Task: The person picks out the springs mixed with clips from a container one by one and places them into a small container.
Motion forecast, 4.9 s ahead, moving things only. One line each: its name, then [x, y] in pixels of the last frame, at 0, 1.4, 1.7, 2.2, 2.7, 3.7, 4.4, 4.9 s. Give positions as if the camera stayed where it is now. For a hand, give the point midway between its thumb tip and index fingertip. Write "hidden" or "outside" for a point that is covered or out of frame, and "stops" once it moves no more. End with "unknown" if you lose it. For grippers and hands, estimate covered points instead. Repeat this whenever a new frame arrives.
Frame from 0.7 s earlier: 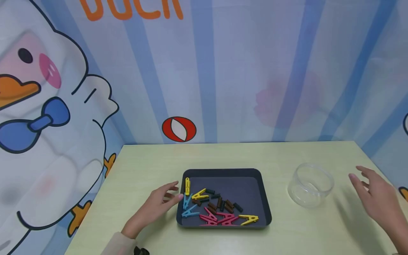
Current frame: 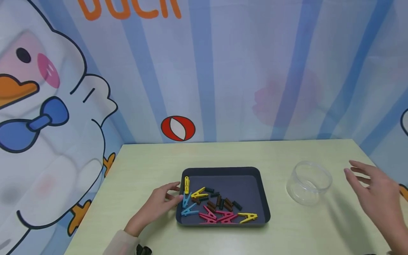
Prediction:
right hand: [337, 163] [289, 167] [282, 168] [273, 171] [264, 174] [247, 181] [241, 186] [238, 189]

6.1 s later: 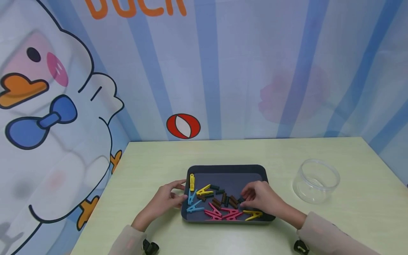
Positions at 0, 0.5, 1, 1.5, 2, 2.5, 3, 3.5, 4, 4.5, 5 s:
dark green spring: [242, 201] [241, 201] [242, 201] [242, 200] [242, 200] [240, 196] [241, 195] [243, 192] [246, 190] [251, 189] [255, 187]
right hand: [237, 196] [237, 196] [237, 197] [238, 196] [238, 195] [236, 192] [237, 190] [239, 188] [242, 186] [247, 185] [251, 182]

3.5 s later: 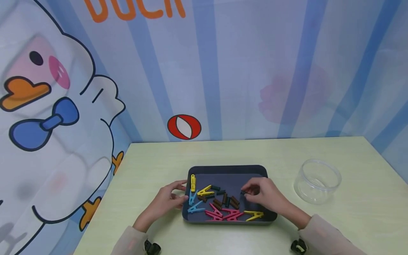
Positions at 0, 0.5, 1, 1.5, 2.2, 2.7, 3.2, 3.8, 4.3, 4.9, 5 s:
dark green spring: [244, 193] [246, 191] [251, 189] [256, 187] [262, 185] [266, 183] [269, 181] [276, 176] [285, 171] [299, 166] [301, 166]
right hand: [240, 189] [243, 187] [248, 185] [252, 183] [258, 180] [262, 178] [265, 176] [272, 172] [279, 168] [293, 164] [295, 164]

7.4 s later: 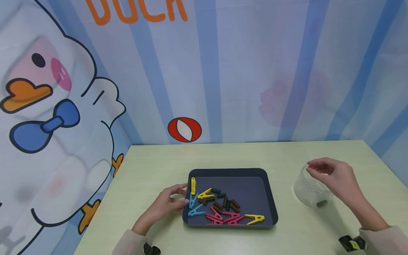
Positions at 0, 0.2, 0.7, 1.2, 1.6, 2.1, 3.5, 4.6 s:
right hand: [299, 163] [296, 163] [288, 165] [276, 170] [268, 173] [261, 176] [244, 184] [237, 188]

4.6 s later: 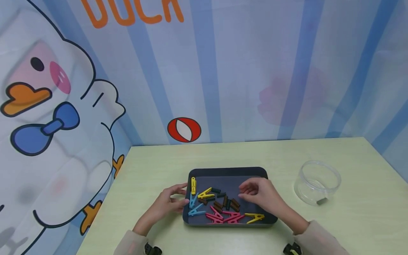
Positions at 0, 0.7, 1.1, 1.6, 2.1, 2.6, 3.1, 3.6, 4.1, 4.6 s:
right hand: [236, 188] [233, 191] [232, 192] [231, 194] [231, 194] [232, 195] stops

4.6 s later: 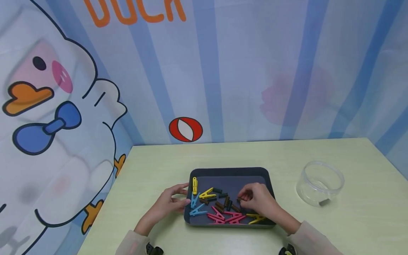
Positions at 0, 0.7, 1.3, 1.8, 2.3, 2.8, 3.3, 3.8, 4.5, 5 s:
brown spring: [240, 200] [241, 198] [242, 197] [245, 195] [250, 192] [254, 188] [260, 186] [265, 183] [278, 180] [284, 176]
right hand: [236, 195] [237, 194] [238, 192] [241, 191] [245, 188] [249, 185] [255, 182] [260, 179] [271, 175] [277, 172]

